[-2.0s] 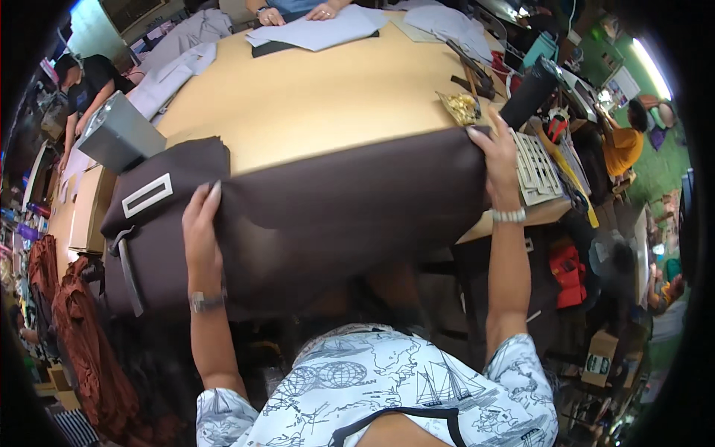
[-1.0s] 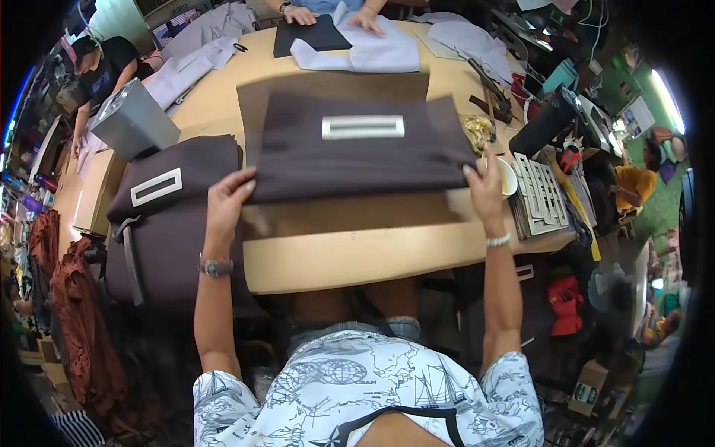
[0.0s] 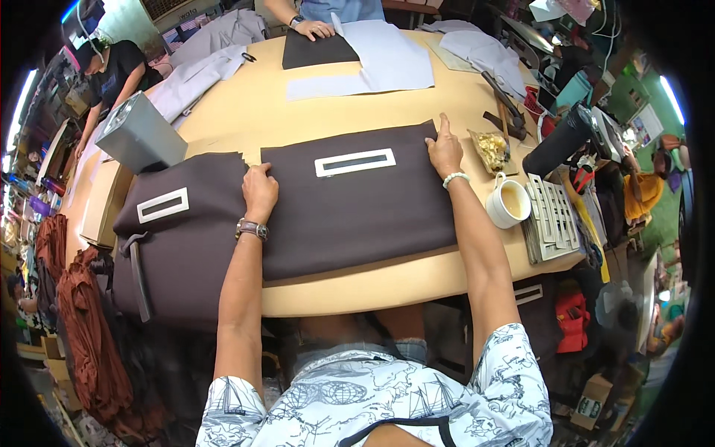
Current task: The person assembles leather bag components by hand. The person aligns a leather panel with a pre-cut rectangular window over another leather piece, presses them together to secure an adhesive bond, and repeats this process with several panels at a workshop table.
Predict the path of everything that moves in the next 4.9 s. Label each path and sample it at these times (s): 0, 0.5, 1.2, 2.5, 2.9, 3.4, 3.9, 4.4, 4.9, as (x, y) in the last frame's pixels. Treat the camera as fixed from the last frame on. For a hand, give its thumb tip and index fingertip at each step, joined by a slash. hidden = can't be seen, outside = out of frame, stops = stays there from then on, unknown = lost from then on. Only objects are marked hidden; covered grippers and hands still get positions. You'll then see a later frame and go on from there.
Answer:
dark brown leather panel with white rectangular window: (357, 201) (360, 199) (353, 202) (387, 257) (400, 265) (407, 267) (495, 327) (506, 355) (507, 354)
left hand: (266, 177)/(267, 165) (287, 180)/(285, 153) (364, 287)/(342, 248) (300, 345)/(298, 332) (304, 333)/(305, 325) (308, 311)/(305, 294) (442, 336)/(448, 324) (471, 370)/(478, 349) (476, 371)/(481, 350)
right hand: (428, 139)/(443, 114) (428, 132)/(449, 107) (397, 270)/(412, 238) (504, 286)/(528, 288) (500, 287)/(525, 293) (484, 272)/(529, 281) (558, 341)/(581, 349) (548, 368)/(563, 375) (536, 370)/(552, 383)

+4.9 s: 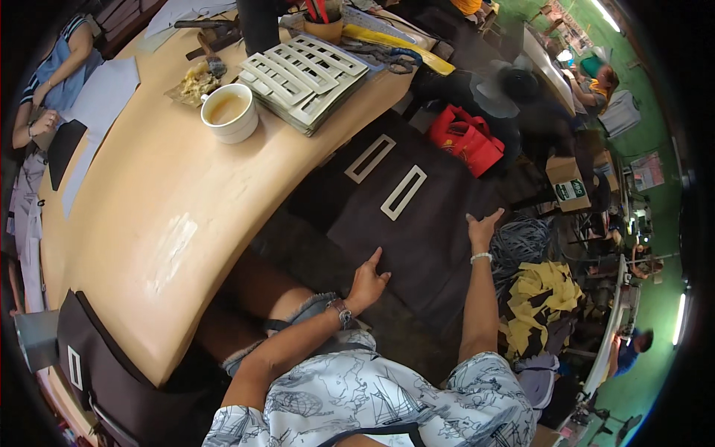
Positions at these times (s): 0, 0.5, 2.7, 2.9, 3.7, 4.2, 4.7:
dark brown leather panel with white rectangular window: (416, 223) (404, 233) stops
dark brown leather panel with white rectangular window: (112, 386) (112, 386) (115, 389) (119, 393) (124, 364) (117, 372) (106, 372)
left hand: (388, 272)/(377, 247) outside (100, 370)/(95, 372) (108, 407)/(100, 410) (123, 325)/(105, 318) (109, 350)/(94, 348) (223, 328)/(205, 295)
right hand: (467, 211)/(499, 208) (315, 199)/(351, 157) (87, 323)/(71, 285) (83, 333)/(71, 293) (155, 243)/(169, 187) (118, 302)/(105, 248) (185, 397)/(131, 371)

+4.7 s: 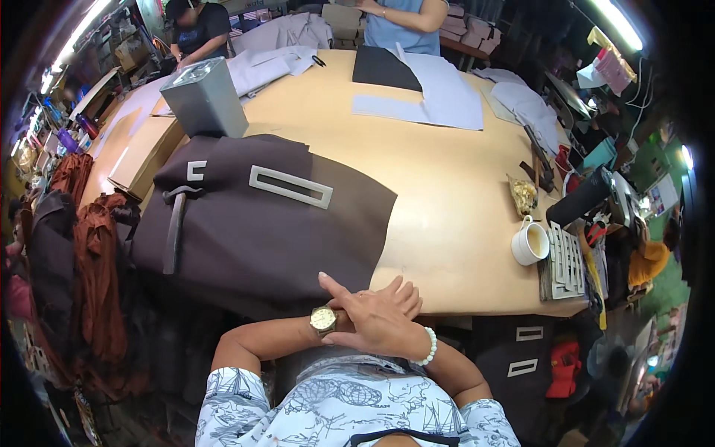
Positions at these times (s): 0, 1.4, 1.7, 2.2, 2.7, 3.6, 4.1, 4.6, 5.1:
dark brown leather panel with white rectangular window: (285, 235) (284, 245) (276, 244) (276, 223) (317, 245) (426, 306) (429, 298) (425, 294) (422, 291)
left hand: (402, 333)/(423, 307) (219, 166)/(208, 169) (203, 145)/(199, 148) (208, 108)/(220, 75) (242, 144)/(237, 104) (344, 267)/(341, 241) (345, 263)/(345, 233) unknown
right hand: (332, 339)/(324, 274) (371, 230)/(412, 215) (375, 231)/(411, 219) (359, 231)/(386, 201) (392, 266)/(430, 252) (507, 316)/(530, 303) (507, 309)/(532, 296) (521, 246)/(541, 242) (545, 269)/(540, 257)

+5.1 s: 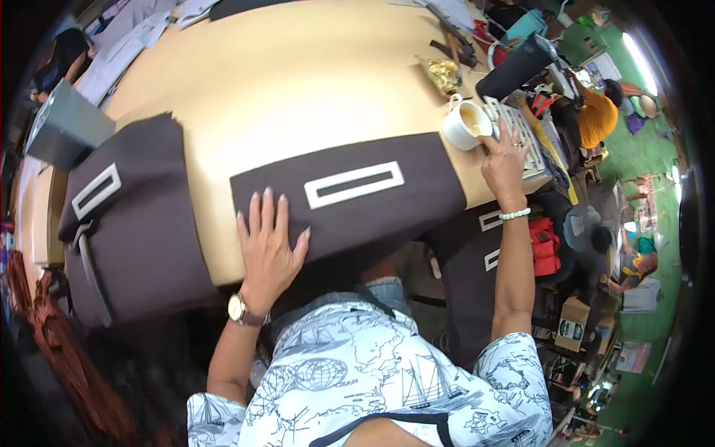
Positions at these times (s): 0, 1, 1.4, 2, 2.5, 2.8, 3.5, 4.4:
left hand: (301, 232)/(280, 199) (313, 224)/(291, 189) (309, 224)/(288, 190) unknown
right hand: (493, 152)/(484, 139) (424, 192)/(409, 167) (421, 191)/(401, 166) (413, 190)/(409, 165) (416, 184)/(401, 151) (398, 192)/(381, 160) (330, 208)/(314, 174) (440, 216)/(470, 209)

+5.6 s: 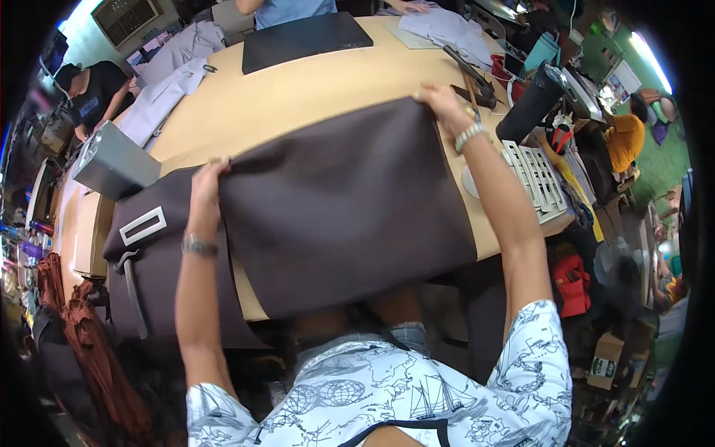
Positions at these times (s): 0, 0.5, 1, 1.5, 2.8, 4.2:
dark brown leather panel with white rectangular window: (346, 207) (321, 35) (352, 186) (355, 202) (352, 169) (361, 180)
left hand: (224, 160)/(225, 165) (162, 104)/(171, 85) (242, 275)/(253, 272) (298, 211)/(290, 198) (277, 126)/(269, 114) (259, 253)/(262, 239)
right hand: (413, 95)/(419, 86) (470, 8)/outside (465, 222)/(475, 187) (450, 191)/(461, 160) (431, 118)/(431, 94) (461, 208)/(485, 190)

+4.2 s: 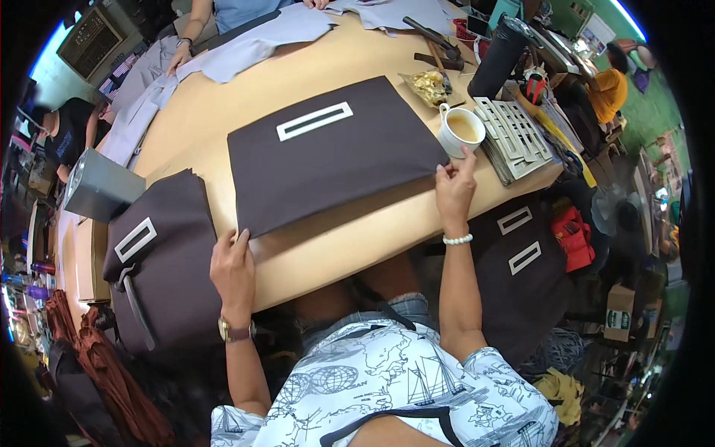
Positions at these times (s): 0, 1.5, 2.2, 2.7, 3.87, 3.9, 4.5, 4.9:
dark brown leather panel with white rectangular window: (330, 156) (528, 291) (524, 320) (520, 314) (521, 308) (518, 305) (516, 329) hidden
left hand: (244, 246)/(245, 232) (504, 308)/(509, 278) (489, 341)/(498, 325) (481, 335)/(489, 317) (495, 256)/(479, 260) (494, 255)/(479, 260) (288, 246)/(267, 231) (223, 263)/(206, 257)
right hand: (439, 168)/(460, 146) (571, 289)/(582, 289) (560, 332)/(573, 337) (556, 322)/(570, 326) (529, 314)/(546, 321) (529, 313)/(547, 321) (362, 201)/(367, 167) (236, 213)/(236, 186)

